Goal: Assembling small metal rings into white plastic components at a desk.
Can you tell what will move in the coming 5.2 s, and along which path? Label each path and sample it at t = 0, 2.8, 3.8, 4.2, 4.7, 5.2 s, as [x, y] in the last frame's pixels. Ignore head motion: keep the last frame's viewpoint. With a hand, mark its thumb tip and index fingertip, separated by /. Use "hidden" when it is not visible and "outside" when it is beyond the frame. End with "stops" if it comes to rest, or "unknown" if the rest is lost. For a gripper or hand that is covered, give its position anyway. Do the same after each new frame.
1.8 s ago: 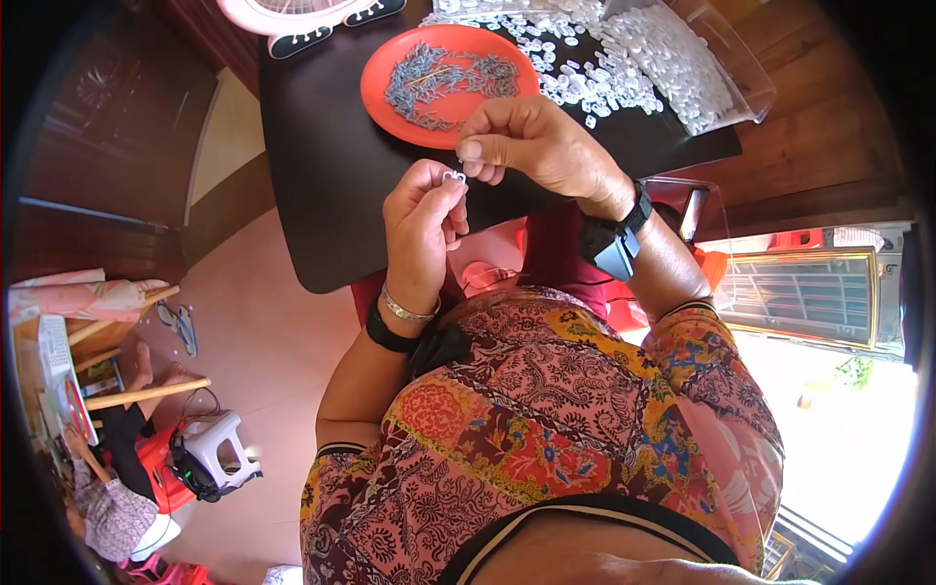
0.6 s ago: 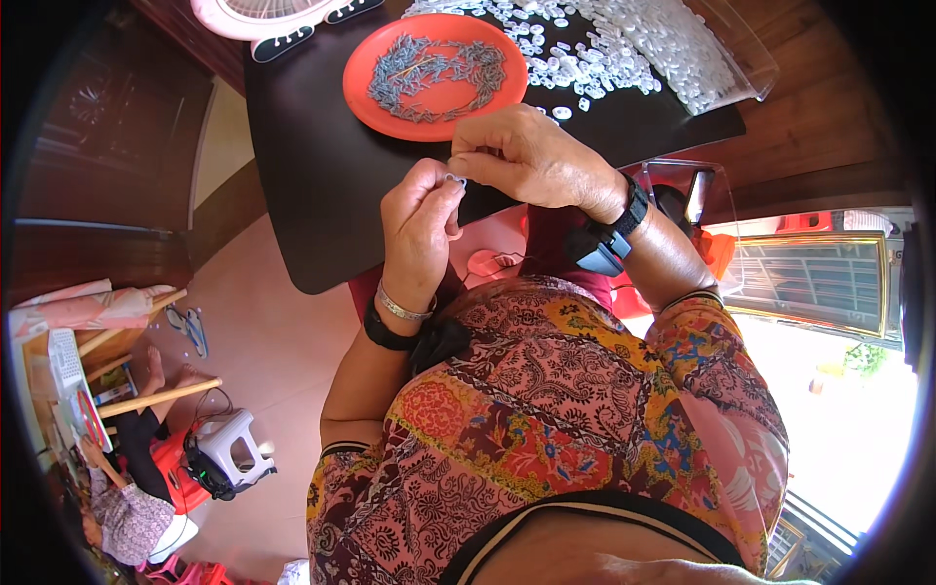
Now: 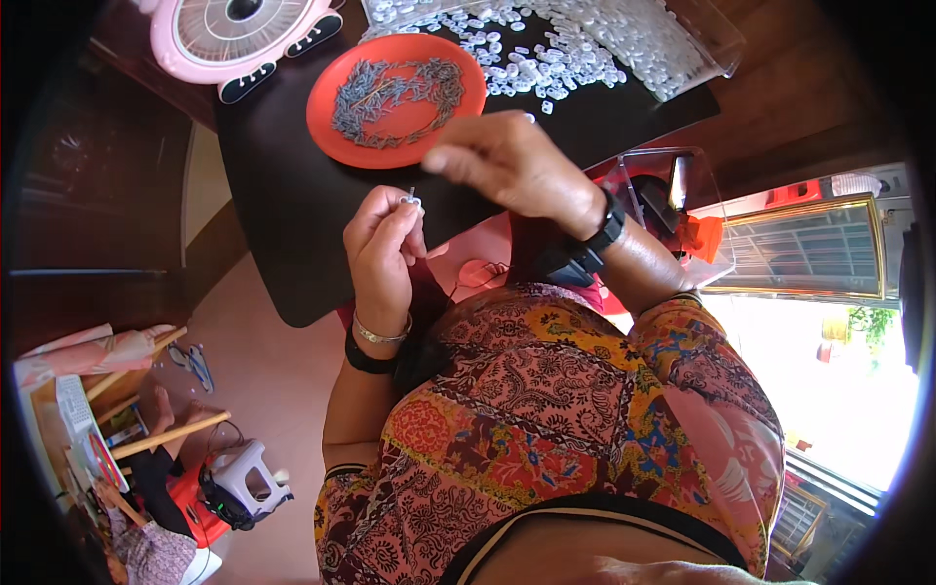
white plastic two-hole piece: [412, 202] hidden [454, 198] [457, 188] [466, 198] [463, 194]
small metal pin: [412, 192] hidden [453, 190] hidden hidden hidden
white plastic two-hole cover: hidden [434, 184] [452, 180] [456, 181] [463, 187] [462, 188]
right hand: [439, 163]/[448, 157] [450, 180]/[437, 174] [469, 179]/[455, 171] [468, 191]/[458, 176] [473, 208]/[466, 176] [476, 208]/[466, 181]

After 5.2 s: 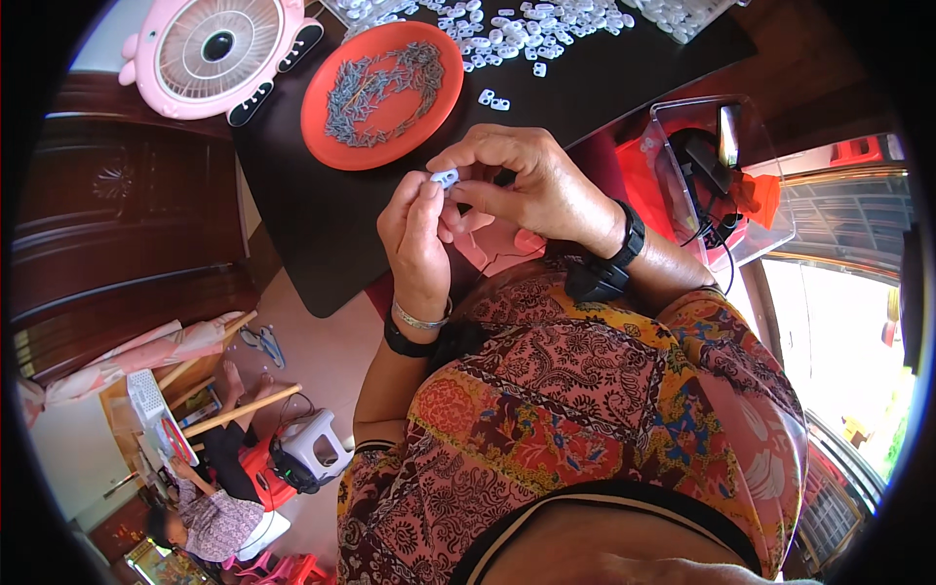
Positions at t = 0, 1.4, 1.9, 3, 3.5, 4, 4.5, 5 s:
white plastic two-hole piece: [446, 183] [451, 186] [460, 186] [455, 203] [479, 128] hidden hidden hidden
white plastic two-hole cover: [445, 177] [451, 180] [450, 181] [455, 200] [480, 123] hidden hidden hidden
white plastic two-hole piece: [540, 69] [540, 69] [540, 69] [540, 69] [540, 69] [540, 69] [502, 107] [465, 148]
left hand: [429, 182]/[450, 192] [438, 185]/[455, 201] [436, 187]/[452, 201] [436, 202]/[438, 231] [425, 204]/[436, 230] [422, 194]/[434, 217] [427, 193]/[436, 217] [434, 191]/[445, 210]
right hand: [459, 196]/[443, 171] [463, 199]/[444, 179] [460, 203]/[439, 180] [456, 220]/[458, 206] [488, 138]/[484, 108] outside [538, 68]/[544, 60] [521, 78]/[526, 70]

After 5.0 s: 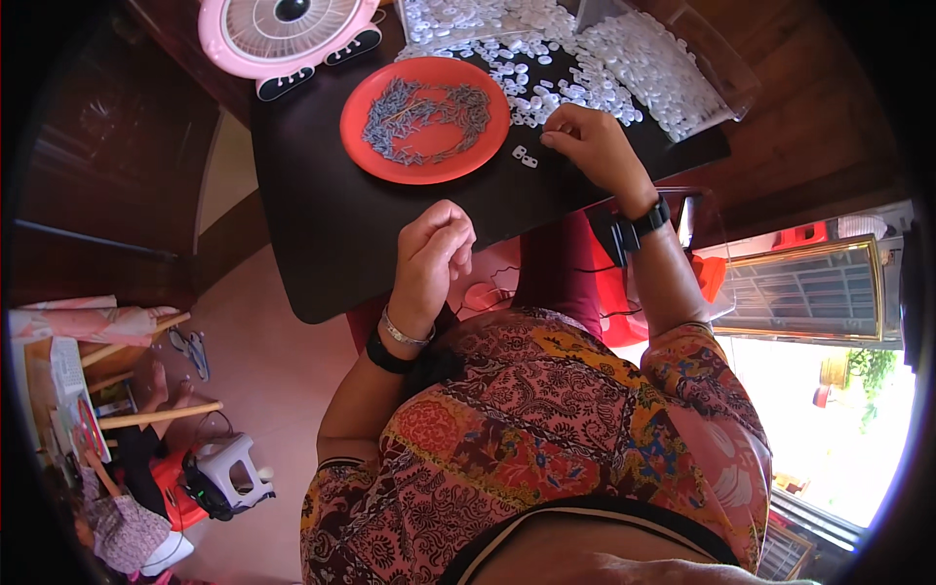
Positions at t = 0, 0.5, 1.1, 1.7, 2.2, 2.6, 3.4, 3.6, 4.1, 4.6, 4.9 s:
white plastic two-hole piece: [491, 190] [445, 221] [437, 225] [439, 224] [442, 225] [442, 225] [433, 224] [434, 225] stops
left hand: [460, 221]/[466, 241] [447, 225]/[457, 241] [428, 229]/[432, 242] [435, 230]/[433, 244] [438, 230]/[436, 244] [437, 229]/[436, 245] [430, 226]/[433, 240] [431, 227]/[435, 240] [429, 228]/[435, 242] [433, 227]/[437, 242] [438, 230]/[441, 244]
right hand: [546, 143]/[550, 137] [460, 217]/[455, 212] [421, 134]/[421, 131] [412, 133]/[415, 131] [417, 129]/[425, 127] [416, 131]/[417, 127] [447, 179]/[440, 181] [442, 197]/[442, 202] [441, 213]/[444, 217] [445, 213]/[450, 216] [444, 215]/[453, 216]

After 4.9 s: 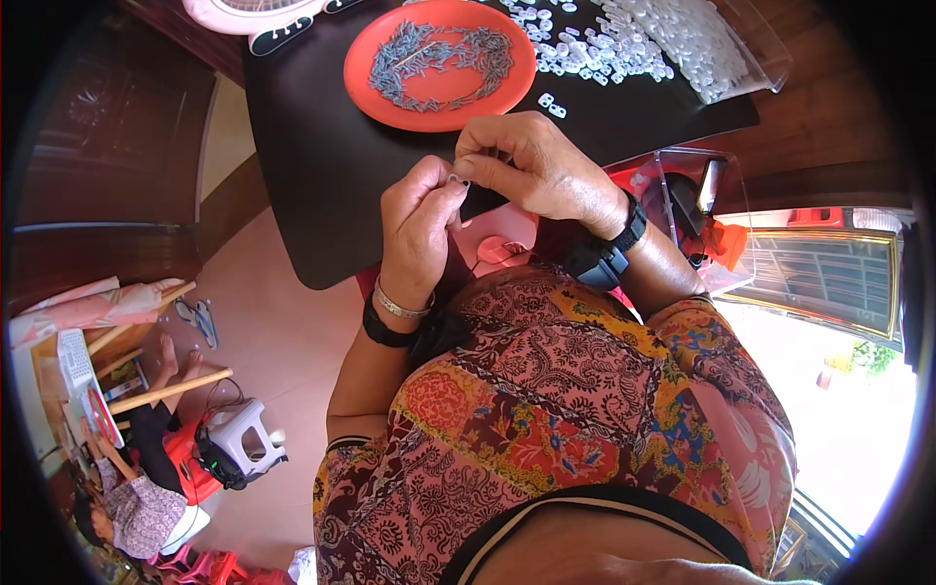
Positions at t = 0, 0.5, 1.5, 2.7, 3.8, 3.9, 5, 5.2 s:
white plastic two-hole piece: [459, 181] [459, 186] [451, 181] [452, 182] [436, 179] [436, 180] [451, 176] [454, 176]
small metal pin: hidden hidden [455, 169] [457, 171] [437, 167] [435, 168] [451, 165] [454, 165]
left hand: [457, 183]/[460, 199] [455, 187]/[457, 204] [445, 180]/[447, 199] [447, 181]/[449, 200] [428, 180]/[446, 189] [426, 180]/[444, 188] [443, 175]/[450, 192] [445, 175]/[452, 192]
right hand: [464, 166]/[474, 168] [461, 175]/[474, 173] [542, 92]/[543, 80] [561, 43]/[566, 42] [463, 160]/[449, 151] [464, 162]/[449, 153] [475, 145]/[458, 139] [477, 148]/[460, 143]

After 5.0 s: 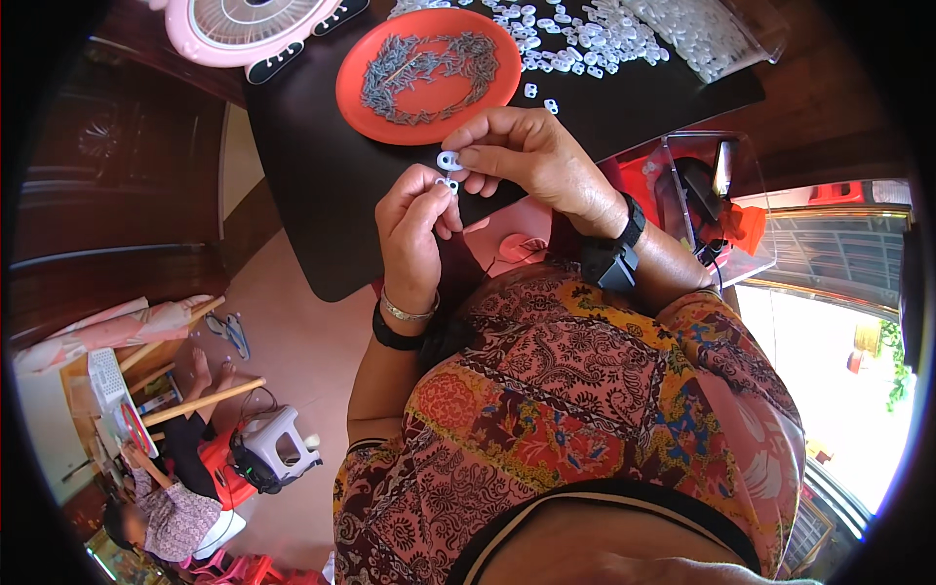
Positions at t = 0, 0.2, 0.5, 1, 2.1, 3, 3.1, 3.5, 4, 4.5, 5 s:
white plastic two-hole cover: [449, 161] [451, 162] [448, 172] [449, 176] [459, 180] hidden hidden hidden hidden hidden hidden
white plastic two-hole piece: [551, 105] [551, 105] [551, 105] [551, 105] [551, 105] [551, 105] [551, 105] [548, 104] [508, 66] [452, 23] [397, 52]
left hand: [440, 185]/[448, 202] [441, 185]/[450, 201] [444, 185]/[453, 200] [439, 177]/[458, 190] [434, 175]/[451, 202] [446, 185]/[462, 203] [447, 188]/[461, 204] [449, 185]/[461, 203] [449, 182]/[461, 200] [398, 41]/[417, 65] [402, 57]/[408, 77]
right hand: [466, 154]/[450, 150] [467, 157]/[452, 153] [466, 171]/[453, 162] [464, 199]/[451, 171] [455, 198]/[453, 178] outside outside [554, 113]/[557, 101] [549, 105]/[551, 96] [456, 22]/[451, 18] [413, 54]/[409, 53]

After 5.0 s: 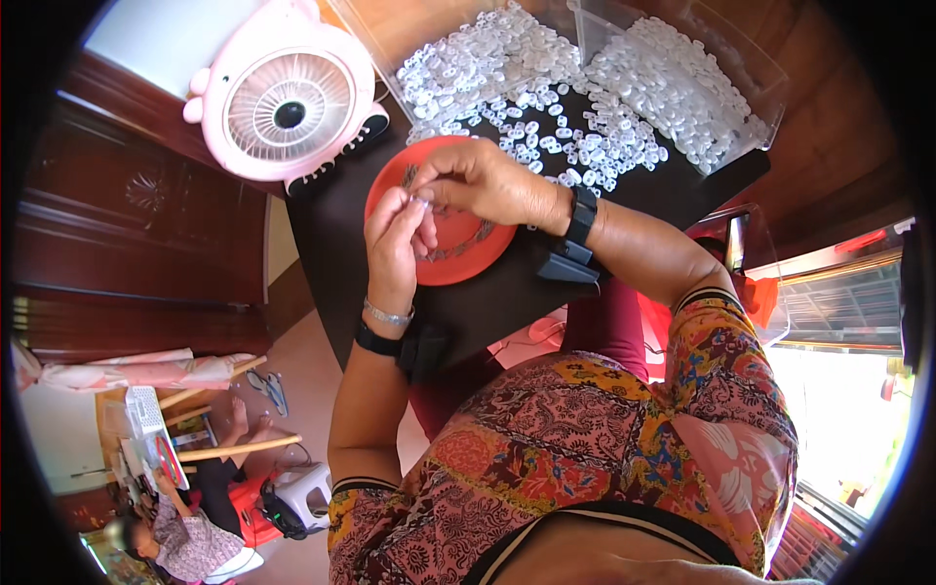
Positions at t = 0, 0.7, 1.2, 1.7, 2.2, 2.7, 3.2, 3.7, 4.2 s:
white plastic two-hole piece: [411, 196] [410, 212] [409, 208] [419, 209] [423, 208] [424, 205] [423, 206] [431, 212] [419, 207]
left hand: [416, 198]/[423, 217] [406, 215]/[412, 226] [403, 211]/[409, 223] [419, 212]/[420, 229] [425, 213]/[427, 227] [426, 209]/[430, 220] [425, 210]/[430, 221] [434, 216]/[438, 229] [417, 210]/[426, 220]
right hand: [425, 196]/[422, 193] [453, 208]/[445, 197] [449, 209]/[445, 201] [440, 207]/[437, 202] [437, 203]/[437, 197] [437, 200]/[438, 197] [439, 197]/[440, 194] [440, 205]/[440, 202] [452, 145]/[466, 145]

